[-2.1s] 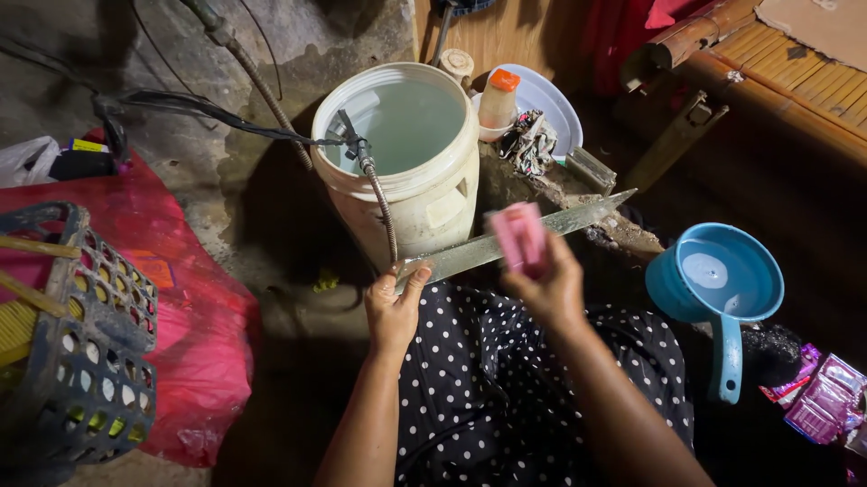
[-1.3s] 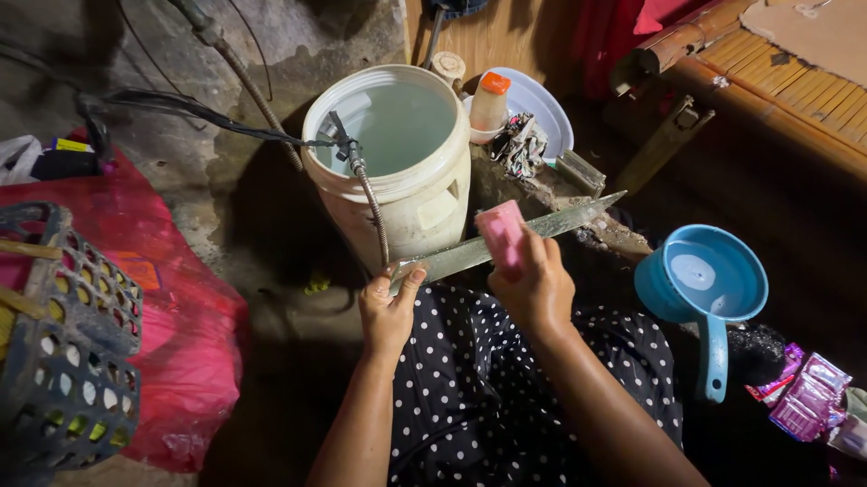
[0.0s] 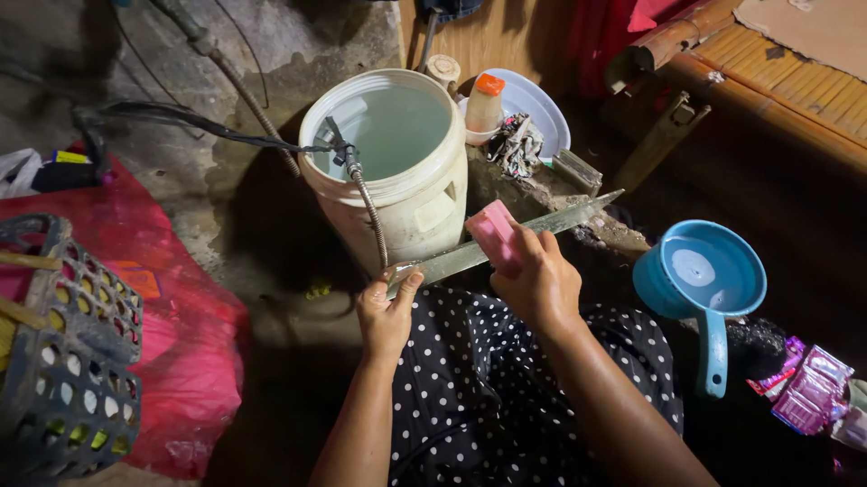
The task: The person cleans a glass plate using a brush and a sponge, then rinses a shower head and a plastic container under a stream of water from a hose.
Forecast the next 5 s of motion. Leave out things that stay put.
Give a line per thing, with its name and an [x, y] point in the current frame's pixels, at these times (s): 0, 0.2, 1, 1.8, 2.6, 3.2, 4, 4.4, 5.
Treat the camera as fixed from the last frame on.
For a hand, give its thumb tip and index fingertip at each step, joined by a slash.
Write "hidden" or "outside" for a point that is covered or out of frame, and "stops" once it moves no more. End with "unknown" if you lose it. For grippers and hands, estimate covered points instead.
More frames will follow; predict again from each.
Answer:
long rectangular glass plate: [496, 245] [501, 243] [493, 248] [498, 242] [512, 240] [498, 238] [502, 233] [505, 231] [508, 229]
pink scrub brush: [497, 235] [548, 220] [518, 230] [443, 251] [452, 249] [507, 227] [588, 193] [623, 186] [634, 190]
right hand: [504, 273]/[515, 229] [539, 253]/[557, 217] [515, 266]/[529, 229] [449, 280]/[448, 238] [462, 289]/[466, 236] [517, 263]/[530, 219] [580, 224]/[600, 193] [605, 202]/[623, 188] [613, 198]/[630, 188]

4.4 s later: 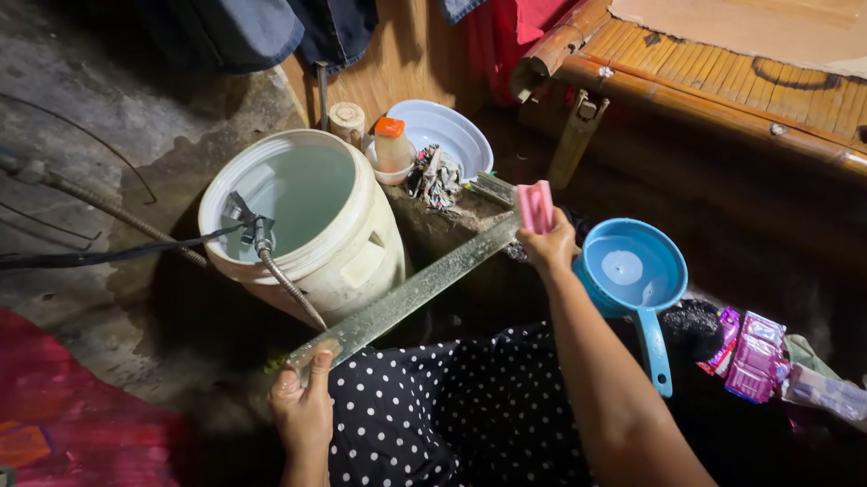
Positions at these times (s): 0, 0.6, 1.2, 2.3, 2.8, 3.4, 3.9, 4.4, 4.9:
long rectangular glass plate: [420, 288] [422, 287] [418, 295] [403, 299] [417, 270] [417, 250] [421, 273] [425, 298] [427, 300]
pink scrub brush: [535, 208] [547, 209] [542, 214] [512, 239] [528, 231] [583, 198] [613, 261] [598, 243] [602, 248]
left hand: [323, 352]/[326, 347] [326, 352]/[330, 348] [327, 354]/[331, 347] [321, 352]/[322, 344] [299, 348]/[301, 337] [267, 352]/[274, 340] [273, 359]/[280, 351] [299, 333]/[299, 335] [347, 311]/[351, 315]
right hand: [521, 229]/[536, 210] [529, 222]/[545, 206] [526, 234]/[540, 214] [495, 257]/[501, 246] [516, 241]/[497, 228] [563, 222]/[554, 171] [605, 301]/[578, 239] [593, 281]/[564, 212] [576, 279]/[561, 224]

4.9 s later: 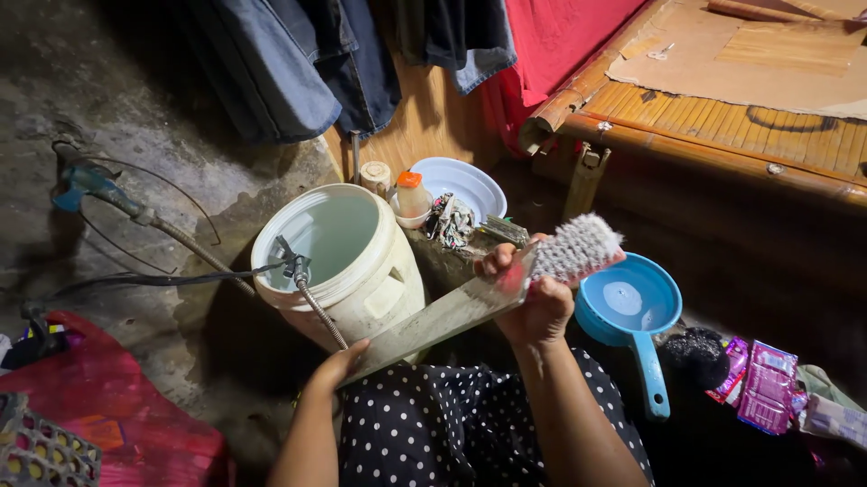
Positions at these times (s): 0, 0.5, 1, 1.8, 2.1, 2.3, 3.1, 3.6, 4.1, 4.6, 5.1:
long rectangular glass plate: [436, 321] [443, 327] [446, 306] [444, 299] [437, 313] [433, 310] [434, 319] [437, 304] [430, 251] [368, 235] [346, 248]
pink scrub brush: [566, 258] [578, 257] [578, 254] [555, 245] [559, 278] [569, 266] [471, 314] [475, 300] [518, 271] [526, 315] [499, 309]
left hand: [367, 338]/[371, 344] [388, 324]/[390, 328] [394, 323]/[397, 330] [388, 323]/[386, 326] [389, 326]/[387, 331] [392, 329]/[376, 330] [412, 373]/[381, 327] [404, 365]/[384, 310] [432, 284]/[448, 242] [366, 232]/[385, 217] [347, 240]/[363, 235]
right hand: [545, 283]/[534, 241] [552, 289]/[537, 249] [545, 289]/[554, 248] [545, 281]/[539, 248] [554, 325]/[543, 280] [552, 296]/[550, 264] [469, 311]/[449, 286] [476, 293]/[454, 274] [502, 286]/[501, 255] [513, 339]/[514, 306] [475, 337]/[480, 308]

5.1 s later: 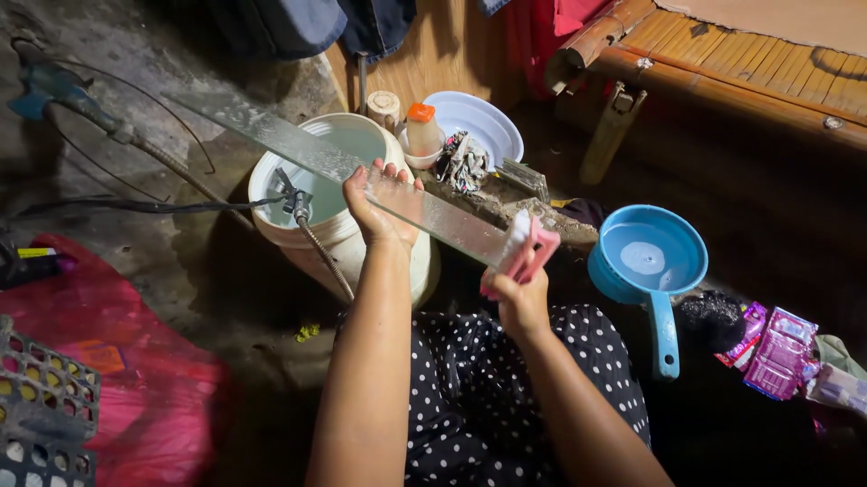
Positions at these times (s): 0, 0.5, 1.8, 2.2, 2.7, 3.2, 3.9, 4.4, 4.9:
long rectangular glass plate: [359, 180] [347, 181] [358, 193] [385, 213] [425, 193] [407, 235] [403, 265] [411, 255] [393, 257]
pink scrub brush: [523, 252] [511, 257] [468, 282] [549, 244] [566, 236] stops
left hand: [361, 171]/[378, 167] [350, 181]/[371, 166] [364, 211]/[384, 172] [391, 231]/[420, 208] [446, 213]/[446, 197] [415, 276]/[386, 210] [413, 300]/[393, 237] [394, 273]/[346, 213] [288, 265]/[266, 236]
right hand: [491, 281]/[497, 252] [484, 290]/[489, 256] [469, 314]/[476, 284] [545, 237]/[537, 240] [576, 233]/[555, 231] [579, 237]/[546, 243] [476, 244]/[463, 241] [467, 239]/[461, 230] [464, 235]/[461, 226]

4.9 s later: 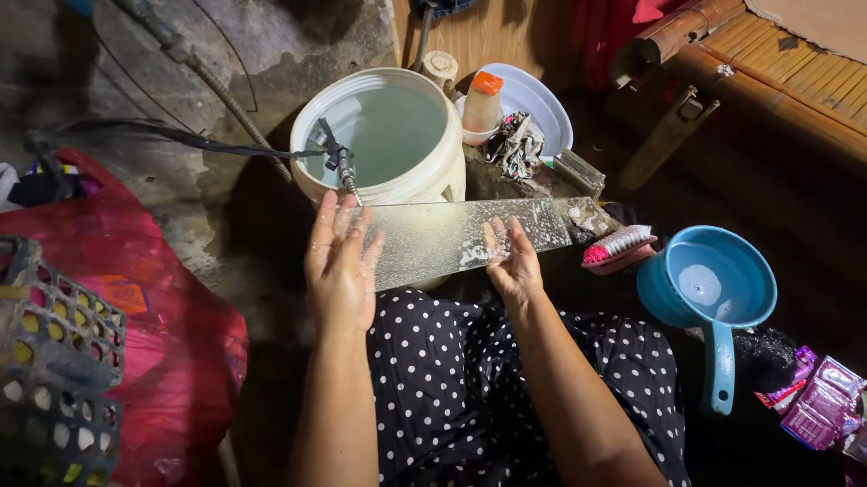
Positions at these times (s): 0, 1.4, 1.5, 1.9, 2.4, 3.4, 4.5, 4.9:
long rectangular glass plate: [447, 238] [429, 270] [430, 268] [436, 266] [439, 269] [429, 279] [448, 245] [419, 229]
left hand: [353, 230]/[330, 195] [364, 287]/[351, 237] [367, 288]/[352, 236] [389, 289]/[369, 235] [395, 287]/[375, 233] [383, 307]/[369, 267] [456, 275]/[426, 177] [466, 225]/[418, 188]
right hand: [516, 226]/[511, 216] [490, 252]/[484, 243] [490, 252]/[482, 244] [490, 251]/[470, 242] [490, 253]/[472, 243] [476, 256]/[458, 262] [525, 267]/[517, 261] [523, 269]/[515, 267]

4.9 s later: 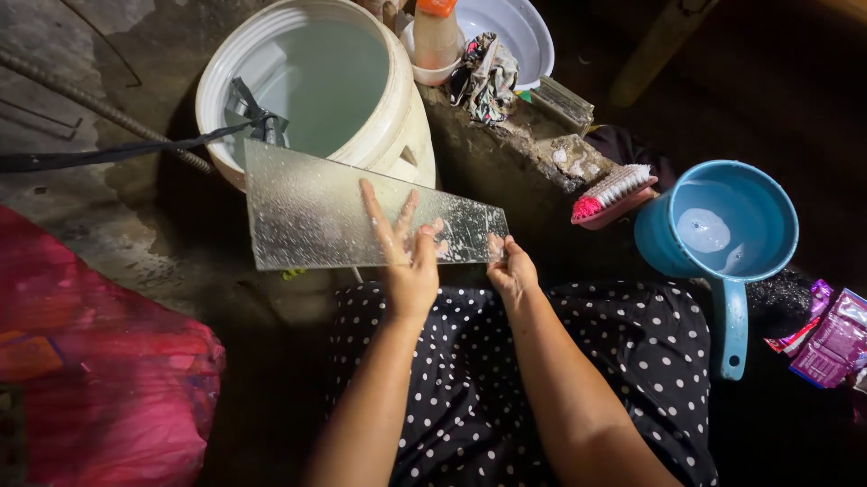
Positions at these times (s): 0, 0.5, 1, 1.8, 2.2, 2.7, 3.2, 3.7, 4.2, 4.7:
long rectangular glass plate: [382, 218] [366, 196] [368, 188] [355, 194] [310, 206] [294, 220] [288, 226] [363, 232] [394, 229] [426, 229]
small beige plastic container: hidden [491, 295] [483, 304] [471, 301] [471, 272] [454, 283] [439, 263] stops
left hand: [430, 228]/[361, 187] [407, 215]/[353, 172] [406, 210]/[359, 166] [389, 209]/[333, 172] [358, 221]/[290, 187] [337, 229]/[260, 203] [333, 233]/[257, 210] [384, 244]/[332, 208] [415, 241]/[372, 207] [426, 241]/[401, 200]
right hand: [512, 237]/[502, 234] [508, 253]/[506, 255] [492, 288]/[501, 282] [501, 301]/[504, 294] [481, 313]/[477, 297] [464, 311]/[467, 312] [478, 302]/[482, 291] [469, 272]/[455, 278] [477, 268]/[469, 263] [479, 260]/[472, 260]

